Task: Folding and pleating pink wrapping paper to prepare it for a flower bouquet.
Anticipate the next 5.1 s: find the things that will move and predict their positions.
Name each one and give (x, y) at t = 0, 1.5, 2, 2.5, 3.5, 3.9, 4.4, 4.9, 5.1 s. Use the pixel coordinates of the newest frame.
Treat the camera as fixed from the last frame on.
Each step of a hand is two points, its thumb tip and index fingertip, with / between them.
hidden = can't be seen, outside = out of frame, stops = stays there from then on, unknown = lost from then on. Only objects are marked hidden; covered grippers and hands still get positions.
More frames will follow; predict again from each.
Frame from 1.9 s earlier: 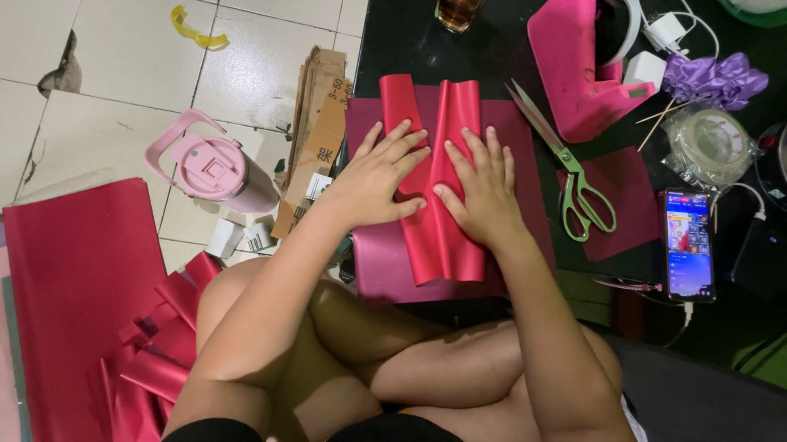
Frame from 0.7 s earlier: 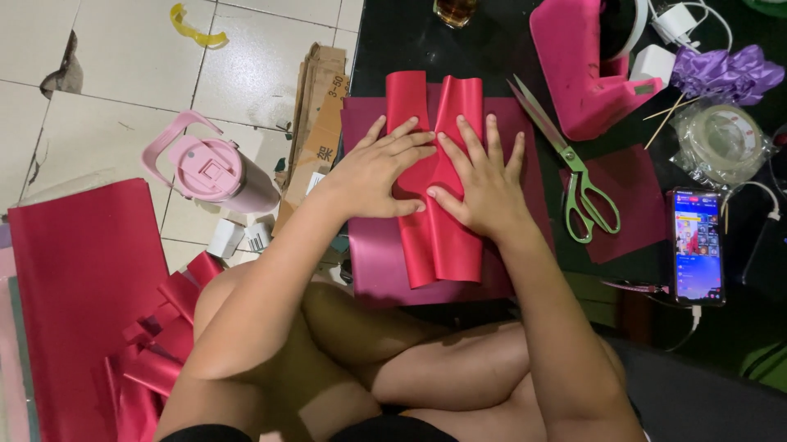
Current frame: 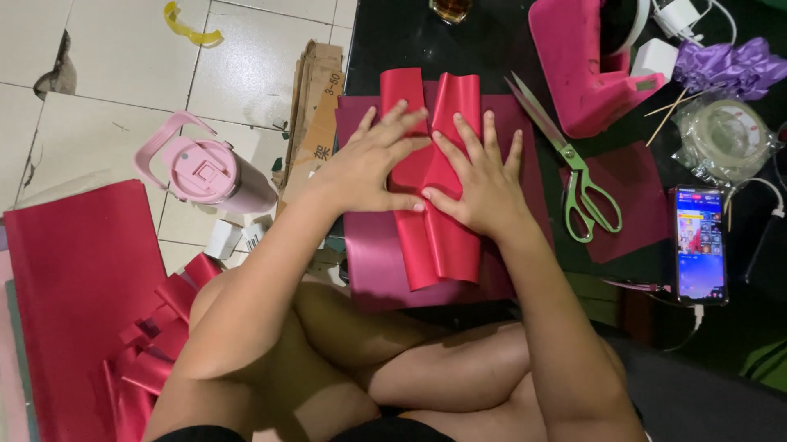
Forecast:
left hand: (423, 210)/(426, 143) (424, 176)/(419, 128) (428, 182)/(423, 123) (428, 184)/(432, 111) (427, 189)/(434, 112) (430, 190)/(433, 112) (427, 189)/(432, 120) stops
right hand: (427, 197)/(437, 135) (429, 167)/(443, 99) (427, 170)/(446, 99) (428, 171)/(448, 98) (655, 63)/(643, 64) (647, 87)/(642, 85) (468, 153)/(479, 127) (438, 134)/(452, 107) (436, 132)/(455, 111)

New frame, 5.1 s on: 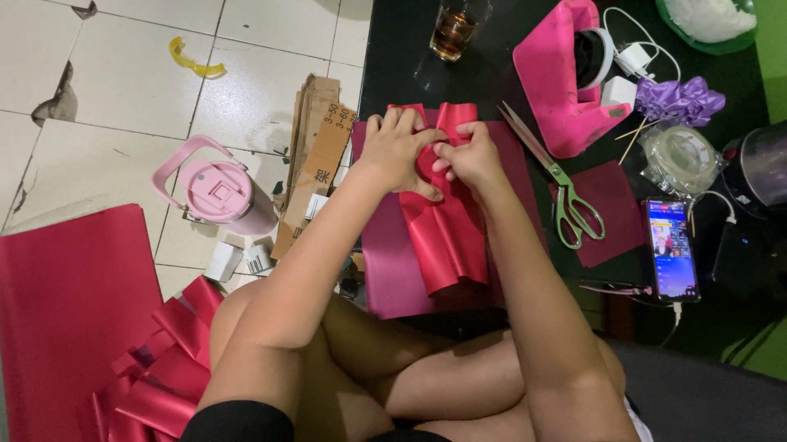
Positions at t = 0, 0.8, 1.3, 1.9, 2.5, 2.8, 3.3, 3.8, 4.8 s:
pink wrapping paper sheet: (441, 201) (437, 197) (434, 175) (172, 379) (162, 387) stops
pink wrapping paper sheet: (393, 252) (393, 252) (393, 252) (393, 252) (445, 223) (446, 221) (452, 213) (460, 220) (455, 205)
left hand: (439, 201)/(440, 139) (434, 198)/(437, 132) (420, 185)/(382, 140) (169, 403)/(158, 395) (363, 265)/(337, 254) (371, 262)/(348, 226) (383, 232)/(368, 238) (432, 226)/(419, 208) (434, 216)/(427, 150)
right hand: (440, 149)/(455, 131) (448, 197)/(482, 173) (452, 194)/(484, 177) (510, 197)/(521, 176) (482, 205)/(514, 168) (480, 206)/(516, 168) (478, 209)/(514, 169) (478, 211)/(516, 169) (480, 207)/(523, 183)

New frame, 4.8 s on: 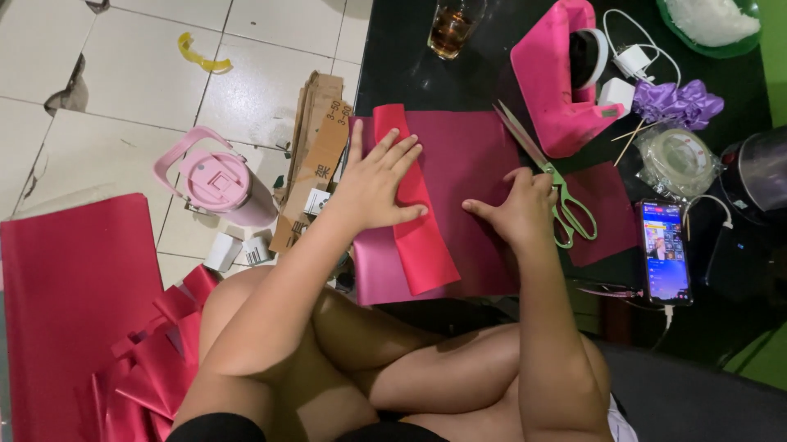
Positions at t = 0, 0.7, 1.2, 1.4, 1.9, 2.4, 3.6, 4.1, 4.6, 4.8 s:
pink wrapping paper sheet: (443, 203) (448, 200) (417, 194) (410, 192) (434, 185) (443, 185) (458, 167) (457, 177) stops
left hand: (422, 212)/(417, 149) (423, 210)/(409, 146) (418, 211)/(411, 150) (416, 196)/(412, 151) (417, 195)/(416, 149) (417, 195)/(416, 148) (424, 188)/(423, 140) (422, 190)/(425, 144) (424, 194)/(428, 137) (423, 194)/(428, 138)
right hand: (467, 206)/(510, 183) (474, 205)/(504, 169) (433, 208)/(432, 176) (429, 215)/(431, 161) (424, 201)/(427, 160) (423, 205)/(425, 156) (424, 206)/(435, 146) (427, 206)/(431, 159) (634, 98)/(628, 107) (618, 100)/(613, 102)

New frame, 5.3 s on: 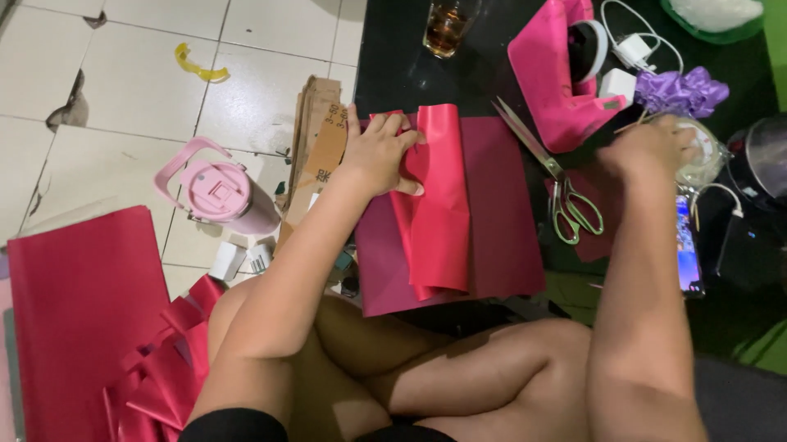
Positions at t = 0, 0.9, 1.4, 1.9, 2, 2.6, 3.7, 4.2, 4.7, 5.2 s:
pink wrapping paper sheet: (432, 203) (432, 207) (433, 209) (427, 204) (428, 201) (349, 201) (148, 408) stops
pink wrapping paper sheet: (489, 212) (489, 212) (489, 212) (489, 212) (489, 212) (489, 212) (446, 225) (464, 229) (461, 220) (466, 221)
left hand: (415, 200)/(418, 142) (414, 197)/(417, 145) (415, 196)/(418, 144) (413, 196)/(417, 144) (415, 196)/(419, 137) (335, 250)/(307, 222) (364, 277)/(350, 277) (426, 229)/(421, 209) (422, 224)/(424, 196) (426, 224)/(425, 183)
right hand: (598, 147)/(624, 141) (425, 150)/(433, 135) (425, 155)/(435, 146) (440, 204)/(471, 187) (442, 208)/(471, 195) (460, 212)/(480, 192) (482, 231)/(501, 196) (480, 236)/(508, 185) (480, 237)/(513, 190) (511, 207)/(528, 187)

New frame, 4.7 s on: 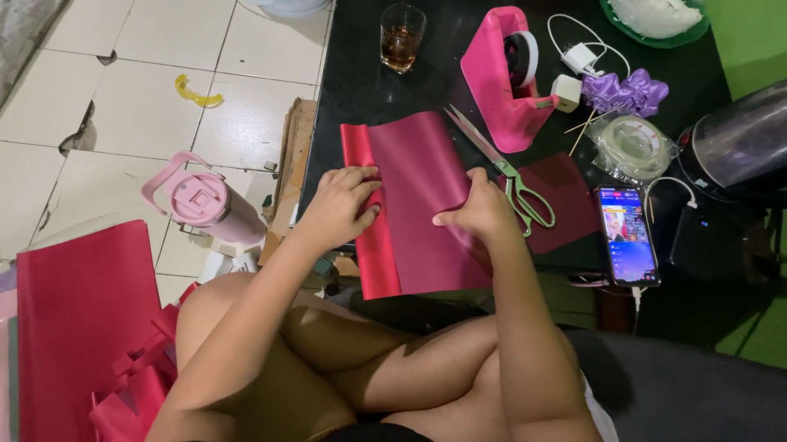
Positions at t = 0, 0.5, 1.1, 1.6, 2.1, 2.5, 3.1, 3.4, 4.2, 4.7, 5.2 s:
pink wrapping paper sheet: (417, 206) (421, 207) (406, 201) (405, 203) (412, 201) (412, 200) (420, 202) (416, 204) (393, 199) stops
left hand: (380, 211)/(381, 184) (384, 210)/(382, 172) (388, 208)/(385, 169) (390, 210)/(385, 171) (390, 208)/(384, 173) (391, 207)/(384, 172) (396, 215)/(383, 171) (400, 225)/(382, 172) (394, 207)/(384, 173) (388, 193)/(391, 166) (391, 188)/(392, 164)
right hand: (437, 222)/(470, 179) (465, 194)/(482, 174) (418, 186)/(421, 171) (429, 188)/(457, 149) (460, 234)/(475, 218) (456, 222)/(484, 210) (471, 258)/(508, 256) (471, 267)/(496, 247) (395, 193)/(404, 164) (393, 203)/(403, 151) (394, 207)/(400, 151)

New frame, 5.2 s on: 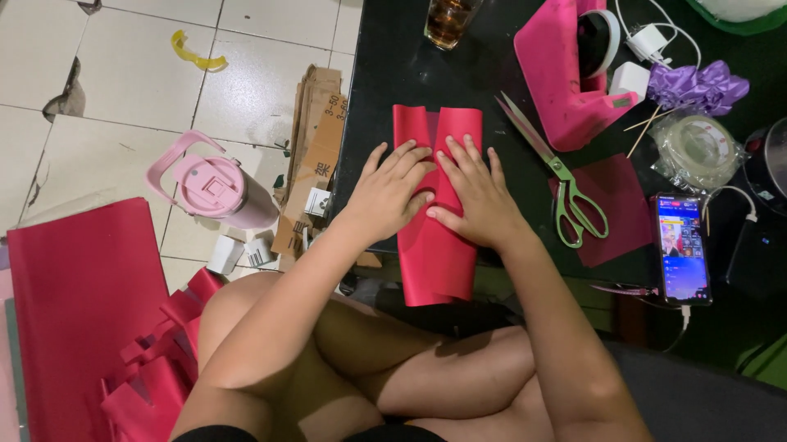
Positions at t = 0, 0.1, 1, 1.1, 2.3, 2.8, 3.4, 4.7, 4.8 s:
left hand: (431, 195)/(432, 167) (432, 196)/(433, 167) (434, 201)/(438, 161) (434, 201)/(438, 161) (421, 199)/(424, 161) (422, 201)/(426, 163) (434, 183)/(439, 144) (433, 183)/(435, 137) (432, 182)/(434, 137)
right hand: (430, 213)/(439, 152) (430, 214)/(440, 151) (430, 217)/(443, 152) (430, 217)/(443, 154) (431, 216)/(444, 149) (432, 215)/(450, 148) (435, 218)/(451, 148) (630, 96)/(623, 101) (610, 121)/(606, 128)

